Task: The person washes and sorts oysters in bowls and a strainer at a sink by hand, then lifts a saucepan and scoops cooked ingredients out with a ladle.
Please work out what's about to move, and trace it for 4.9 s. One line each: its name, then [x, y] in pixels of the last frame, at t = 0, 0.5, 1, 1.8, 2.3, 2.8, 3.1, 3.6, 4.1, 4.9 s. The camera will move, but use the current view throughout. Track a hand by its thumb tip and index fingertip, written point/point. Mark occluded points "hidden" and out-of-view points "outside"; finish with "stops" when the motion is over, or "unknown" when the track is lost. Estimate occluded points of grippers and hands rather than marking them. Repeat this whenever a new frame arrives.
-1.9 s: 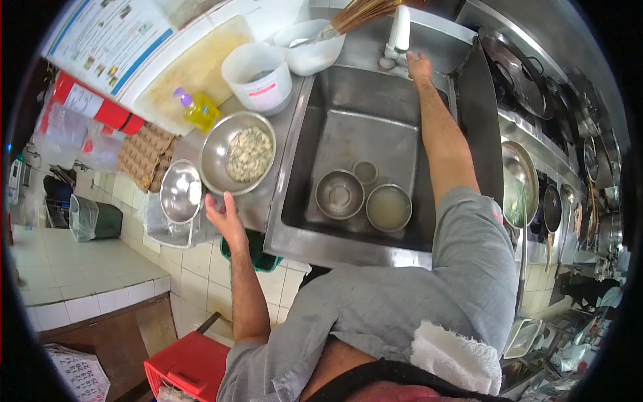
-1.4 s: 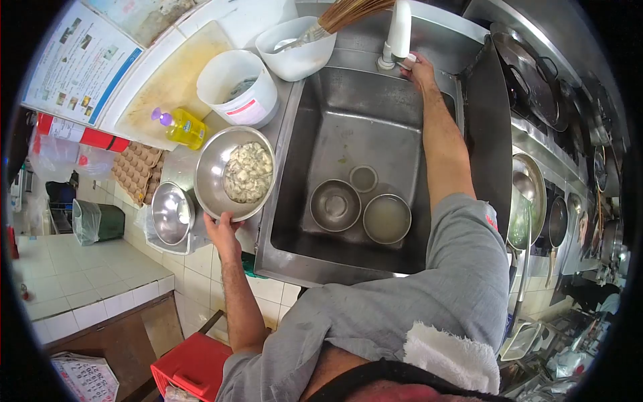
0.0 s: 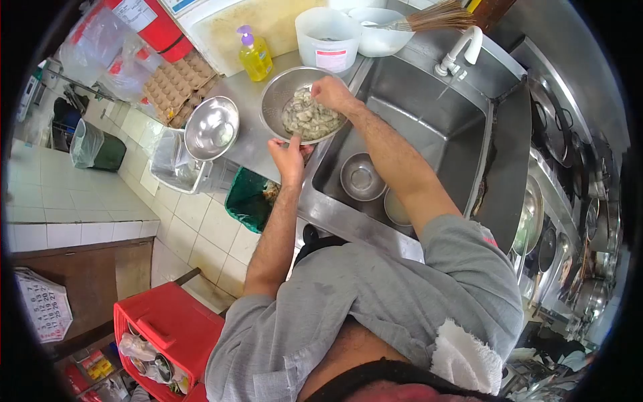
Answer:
handful of shucked oysters: [312, 95] [315, 91] [420, 96] [427, 99] [430, 103] [430, 103] [434, 104] [431, 100] [435, 102] [432, 106]
left hand: [299, 135]/[287, 138] [290, 128]/[262, 123] [427, 85]/[428, 82] [427, 94]/[426, 88] [430, 90]/[429, 88] [437, 91]/[439, 93] [437, 88]/[441, 93] [436, 85]/[445, 92] [441, 88]/[449, 92] [435, 91]/[436, 88]
right hand: [317, 100]/[314, 97] [319, 95]/[311, 88] [427, 93]/[425, 86] [444, 95]/[440, 93] [437, 101]/[441, 97] [445, 98]/[443, 97] [444, 97]/[444, 95] [446, 97]/[450, 94] [447, 99]/[445, 99] [443, 104]/[442, 102]

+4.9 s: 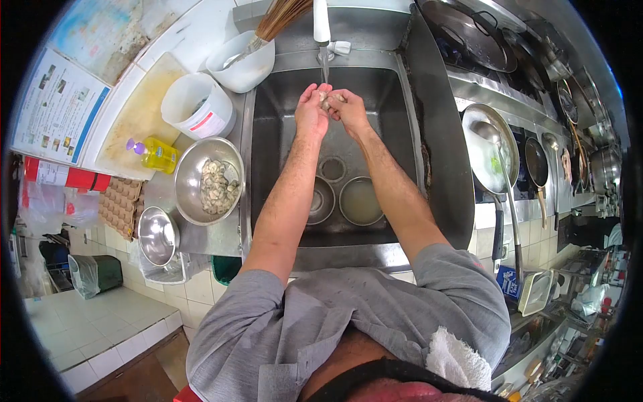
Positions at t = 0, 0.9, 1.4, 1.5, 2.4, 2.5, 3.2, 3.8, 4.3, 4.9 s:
small steel bowl: [157, 236] [157, 236] [157, 236] [157, 236] [161, 218] stops
handful of shucked oysters: [328, 102] [323, 146] [154, 208] [146, 216] [174, 218] stops
handful of shucked oysters: hidden hidden hidden hidden hidden hidden [220, 166] [205, 160] [320, 89] [325, 92]
left hand: [315, 90]/[316, 85] [311, 151]/[307, 140] [145, 237]/[140, 235] [141, 240]/[134, 238] [175, 227]/[157, 228] [176, 228]/[158, 229] [221, 172]/[218, 161] [207, 162]/[206, 159] [323, 86]/[325, 85] [324, 84]/[326, 83]
right hand: [329, 98]/[327, 97] [315, 143]/[314, 140] [144, 229]/[138, 219] [140, 234]/[133, 224] [342, 52]/[351, 47] [337, 47]/[347, 44] [340, 45]/[345, 45] [339, 45]/[340, 49] [329, 75]/[320, 75] [328, 82]/[328, 80]

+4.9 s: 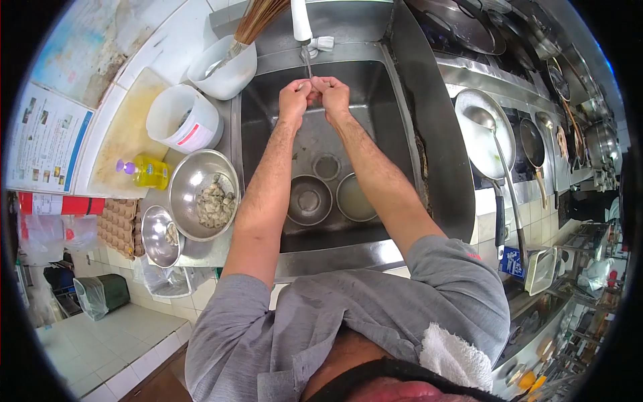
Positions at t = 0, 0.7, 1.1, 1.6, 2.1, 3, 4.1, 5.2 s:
handful of shucked oysters: [311, 91] [316, 82] [316, 85] [285, 129] [182, 212] hidden hidden hidden
handful of shucked oysters: hidden hidden hidden hidden hidden [197, 185] [311, 82] [301, 94]
left hand: [310, 83]/[312, 81] [313, 80]/[314, 75] [314, 85]/[313, 80] [272, 126]/[281, 122] [165, 207]/[175, 193] [171, 206]/[160, 195] [300, 76]/[305, 74] [292, 87]/[301, 82]
right hand: [314, 80]/[314, 79] [314, 80]/[318, 78] [316, 84]/[315, 81] [285, 121]/[285, 124] [181, 211]/[168, 208] [195, 185]/[194, 181] [314, 77]/[314, 71] [310, 96]/[308, 87]

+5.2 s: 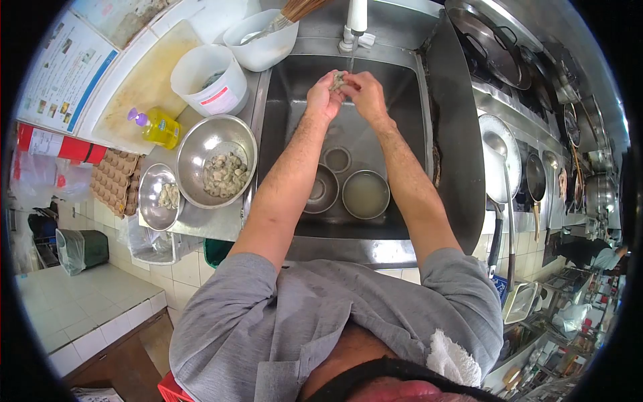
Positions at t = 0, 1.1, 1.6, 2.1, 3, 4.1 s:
handful of shucked oysters: hidden hidden hidden hidden [216, 155] [348, 75]
left hand: [330, 73]/[339, 70] [341, 67]/[349, 67] [342, 75]/[343, 71] [314, 181]/[318, 178] [193, 178]/[181, 160] [333, 63]/[344, 64]
right hand: [347, 86]/[347, 77] [350, 74]/[350, 72] [365, 72]/[364, 68] [329, 121]/[329, 113] [219, 158]/[216, 154] [354, 71]/[354, 68]

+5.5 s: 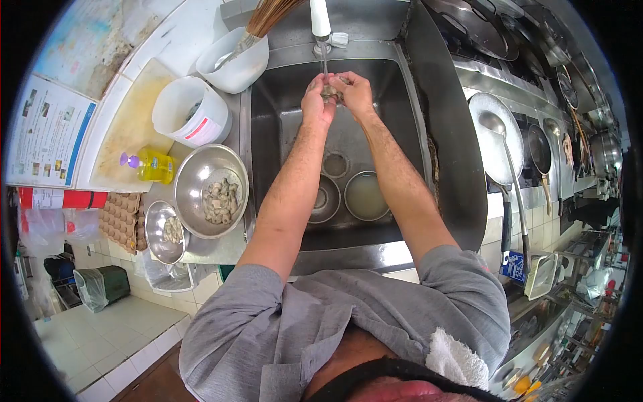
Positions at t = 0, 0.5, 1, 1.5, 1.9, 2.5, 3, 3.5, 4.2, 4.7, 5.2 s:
handful of shucked oysters: [330, 91] [329, 94] [325, 91] [326, 90] [321, 99] [321, 103] [313, 105] [296, 154] [139, 245] hidden hidden
left hand: [317, 77]/[321, 73] [318, 82]/[315, 78] [316, 77]/[322, 77] [316, 83]/[318, 82] [315, 84]/[319, 83] [316, 91]/[318, 87] [308, 102]/[307, 97] [298, 155]/[296, 149] [144, 235]/[142, 230] [167, 232]/[154, 225] [162, 227]/[155, 221]
right hand: [332, 79]/[333, 80] [329, 76]/[328, 77] [320, 88]/[318, 83] [326, 79]/[325, 74] [324, 83]/[325, 80] [323, 83]/[322, 84] [317, 94]/[316, 91] [306, 153]/[303, 141] [142, 240]/[136, 231] [199, 198]/[192, 187] [208, 198]/[203, 193]

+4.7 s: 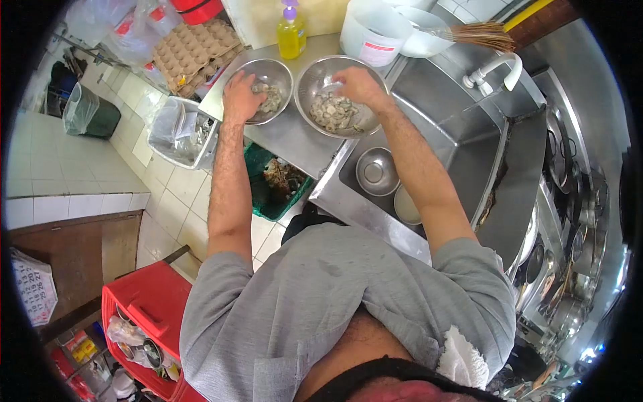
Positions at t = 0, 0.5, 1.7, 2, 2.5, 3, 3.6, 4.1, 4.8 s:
handful of shucked oysters: hidden [336, 95] [479, 102] [474, 108] [470, 111] [468, 107] [463, 110] [430, 126] [351, 109]
left hand: [263, 92]/[253, 77] [289, 81]/[284, 70] [481, 91]/[482, 86] [475, 95]/[478, 95] [471, 97]/[472, 98] [468, 97]/[465, 92] [463, 101]/[459, 94] [438, 129]/[435, 120] [343, 92]/[348, 91]
right hand: [335, 93]/[334, 80] [338, 99]/[334, 93] [482, 107]/[484, 104] [479, 105]/[479, 104] [471, 108]/[472, 105] [472, 109]/[472, 104] [467, 111]/[467, 105] [440, 136]/[441, 129] [359, 94]/[358, 85]

